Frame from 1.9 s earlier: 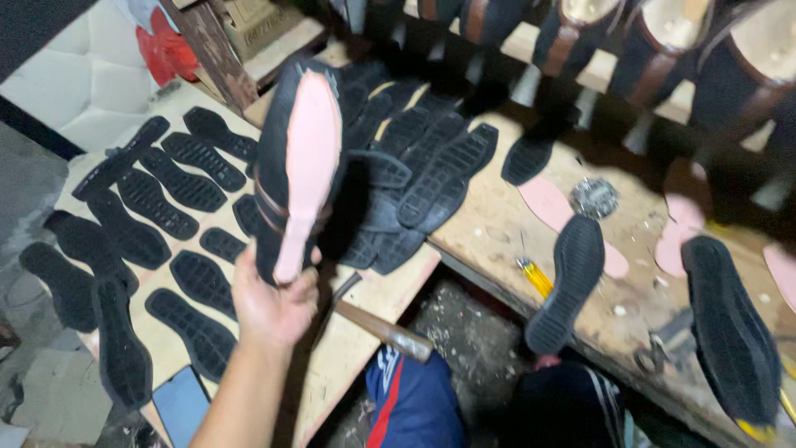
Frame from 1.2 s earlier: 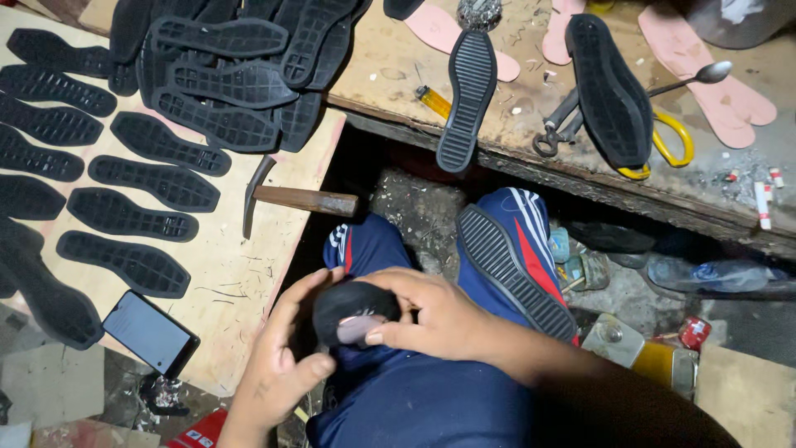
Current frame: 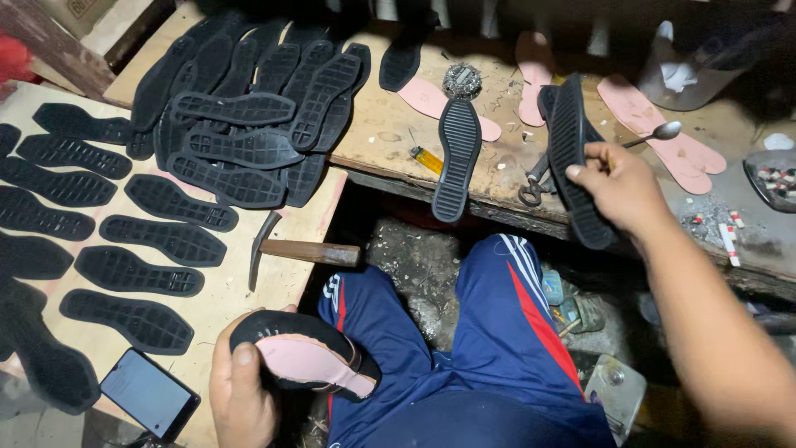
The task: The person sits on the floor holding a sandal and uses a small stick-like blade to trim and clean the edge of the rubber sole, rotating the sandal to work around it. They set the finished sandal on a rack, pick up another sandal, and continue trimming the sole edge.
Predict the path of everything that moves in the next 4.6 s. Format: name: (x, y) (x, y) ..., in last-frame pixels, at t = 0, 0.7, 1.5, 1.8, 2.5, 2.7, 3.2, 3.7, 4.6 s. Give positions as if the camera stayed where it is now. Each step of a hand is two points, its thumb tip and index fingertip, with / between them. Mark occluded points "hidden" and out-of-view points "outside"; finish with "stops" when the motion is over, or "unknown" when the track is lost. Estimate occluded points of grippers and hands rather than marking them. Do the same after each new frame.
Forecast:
black shoe with pink underside and brown strap: (305, 356) (324, 347) (312, 309) (302, 322) (295, 330) (307, 317) (290, 340) (290, 350) (331, 315)
black ribbed rubber sole: (455, 159) (459, 158) (407, 263) (370, 306) (374, 310) (358, 295) (320, 302) (315, 312) (363, 282)
black ribbed rubber sole: (576, 162) (543, 182) stops
thin yellow stick tool: hidden (491, 147) (443, 252) (404, 296) (398, 300) (398, 297) (389, 334) (385, 348) hidden
left hand: (241, 343)/(262, 314) (293, 336)/(293, 308) (252, 283)/(269, 251) (244, 293)/(271, 258) (289, 313)/(266, 272) (290, 293)/(251, 265) (232, 299)/(203, 294) (237, 313)/(219, 309) (363, 315)/(338, 293)
right hand: (570, 175)/(574, 157) (461, 161)/(486, 152) (413, 272)/(403, 270) (378, 316)/(374, 314) (371, 320)/(374, 318) (369, 321)/(368, 307) (364, 367)/(360, 318) (362, 382)/(354, 321) (403, 364)/(386, 326)

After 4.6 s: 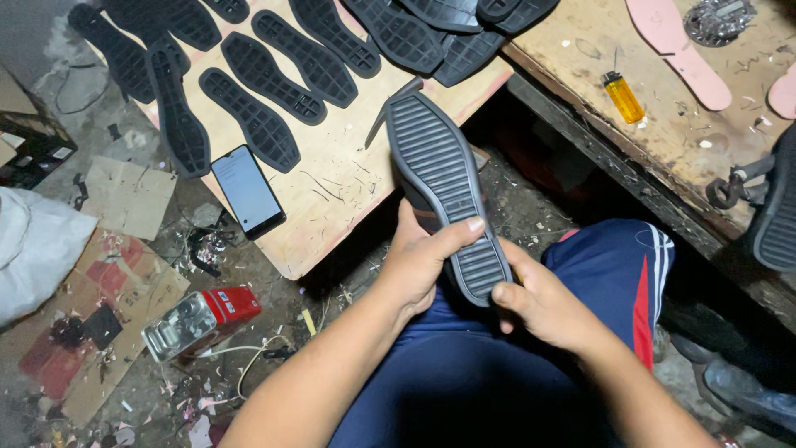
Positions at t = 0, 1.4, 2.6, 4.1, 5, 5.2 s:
black shoe with pink underside and brown strap: (435, 205) (474, 243) (440, 204) (464, 219) (456, 217) (453, 218)
black ribbed rubber sole: (448, 197) (497, 236) (459, 194) (471, 214) (463, 212) (464, 213)
thin yellow stick tool: hidden hidden (579, 290) (546, 295) (542, 306) (559, 282)
left hand: (476, 221)/(451, 188) (524, 289)/(474, 207) (492, 217)/(462, 186) (502, 265)/(487, 196) (495, 260)/(484, 200) (492, 244)/(484, 207)
right hand: (488, 289)/(476, 246) (510, 286)/(527, 249) (533, 282)/(531, 249) (528, 304)/(533, 273) (523, 309)/(523, 288) (537, 286)/(536, 278)

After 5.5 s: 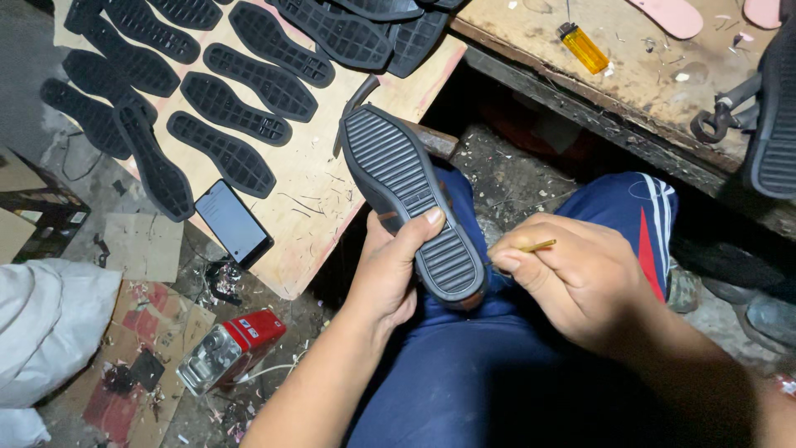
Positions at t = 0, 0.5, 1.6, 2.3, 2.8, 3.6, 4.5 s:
black shoe with pink underside and brown strap: (405, 214) (402, 214) (439, 215) (440, 217) (442, 219) (420, 226) (400, 219)
thin yellow stick tool: (529, 249) (516, 263) (528, 271) (488, 251) (510, 229) (500, 261) (491, 277)
left hand: (439, 214)/(432, 192) (433, 206)/(431, 198) (427, 234)/(444, 197) (440, 235)/(441, 201) (438, 233)/(450, 208) (434, 218)/(437, 210) (430, 211)/(433, 204)
right hand: (509, 260)/(505, 260) (503, 271)/(499, 271) (505, 277)/(503, 264) (468, 262)/(476, 256) (491, 246)/(487, 243) (482, 276)/(486, 271) (477, 286)/(472, 283)

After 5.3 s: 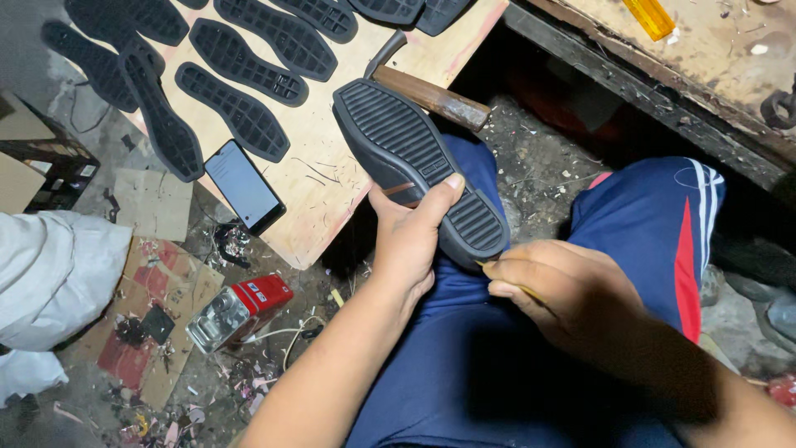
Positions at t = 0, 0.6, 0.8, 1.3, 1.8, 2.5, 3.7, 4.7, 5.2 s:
black shoe with pink underside and brown strap: (404, 182) (390, 178) (390, 178) (416, 192) (427, 195) (462, 214) (474, 200) (490, 205) (460, 212)
black ribbed rubber sole: (422, 171) (406, 163) (407, 163) (427, 174) (441, 181) (470, 198) (489, 183) (511, 205) (477, 229)
thin yellow stick tool: (520, 286) (501, 273) (519, 256) (547, 260) (579, 265) (559, 264) (556, 249) (580, 228) (530, 268)
left hand: (454, 182)/(410, 160) (448, 180)/(383, 162) (451, 182)/(390, 160) (451, 175)/(426, 171) (475, 193)/(440, 177) (477, 191)/(468, 181) (511, 188)/(487, 165) (510, 242)/(515, 164) (486, 266)/(470, 186)
right hand: (495, 294)/(490, 273) (492, 285)/(488, 267) (532, 262)/(525, 252) (551, 253)/(544, 216) (517, 296)/(560, 203) (522, 277)/(526, 224) (548, 255)/(546, 247) (539, 240)/(559, 173) (500, 261)/(520, 201)

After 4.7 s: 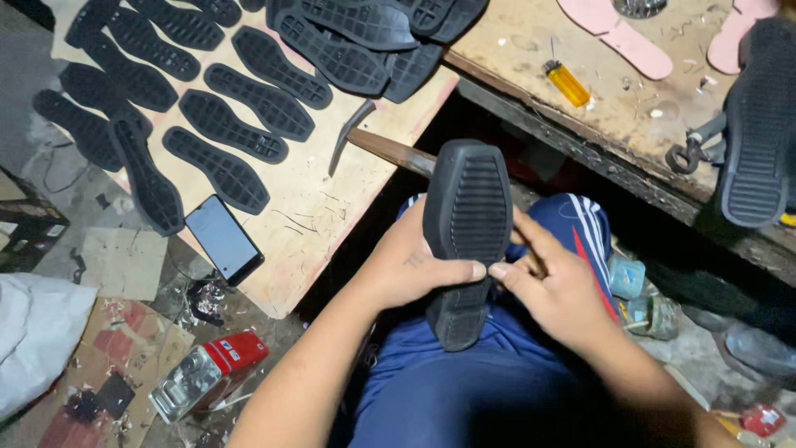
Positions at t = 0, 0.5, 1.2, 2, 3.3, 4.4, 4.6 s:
black shoe with pink underside and brown strap: (456, 243) (429, 249) (424, 251) (456, 257) (424, 267) (369, 252) (360, 256)
black ribbed rubber sole: (474, 243) (445, 265) (434, 270) (463, 273) (424, 284) (365, 271) (355, 272)
thin yellow stick tool: (536, 261) (495, 299) (489, 299) (487, 283) (462, 275) (428, 274) (424, 274)
left hand: (474, 274)/(473, 206) (454, 295)/(436, 226) (447, 251)/(427, 222) (491, 274)/(468, 248) (442, 276)/(421, 246) (312, 235)/(324, 226) (297, 240)/(309, 231)
right hand: (502, 273)/(514, 214) (469, 295)/(481, 238) (461, 298)/(471, 242) (525, 328)/(525, 303) (489, 325)/(488, 304) (431, 295)/(431, 279) (406, 298)/(416, 274)

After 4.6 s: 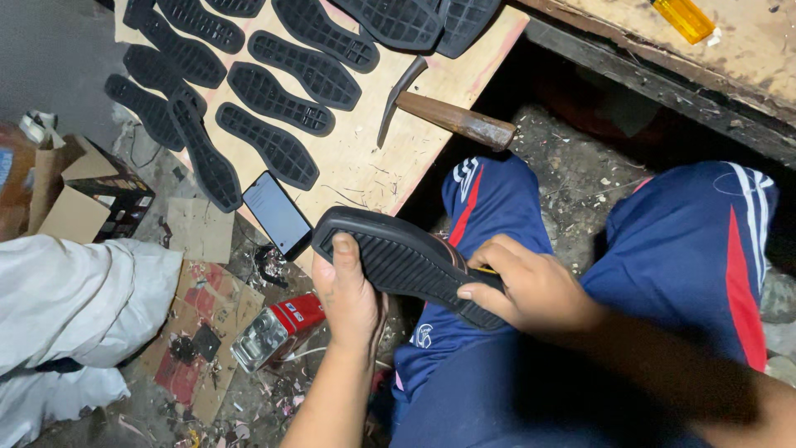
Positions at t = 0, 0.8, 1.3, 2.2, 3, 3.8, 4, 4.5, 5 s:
black shoe with pink underside and brown strap: (413, 251) (410, 254) (409, 254) (409, 253) (534, 265) (582, 252) (579, 247) (581, 243) (610, 247)
black ribbed rubber sole: (408, 270) (400, 273) (398, 277) (397, 268) (534, 291) (584, 233) (582, 226) (583, 224) (604, 271)
thin yellow stick tool: (485, 270) (454, 259) (436, 267) (459, 283) (592, 237) hidden hidden hidden (727, 257)
left hand: (343, 239)/(357, 225) (428, 288)/(407, 240) (439, 297)/(408, 238) (420, 280)/(400, 239) (545, 327)/(522, 231) (515, 274)/(520, 210) (517, 259)/(528, 207) (518, 254)/(522, 210) (547, 281)/(554, 223)
right hand: (465, 298)/(476, 270) (485, 308)/(471, 282) (479, 319)/(461, 294) (488, 331)/(475, 311) (548, 279)/(540, 208) (689, 214)/(684, 246) (690, 210)/(685, 240) (688, 209)/(680, 238) (690, 253)/(689, 244)

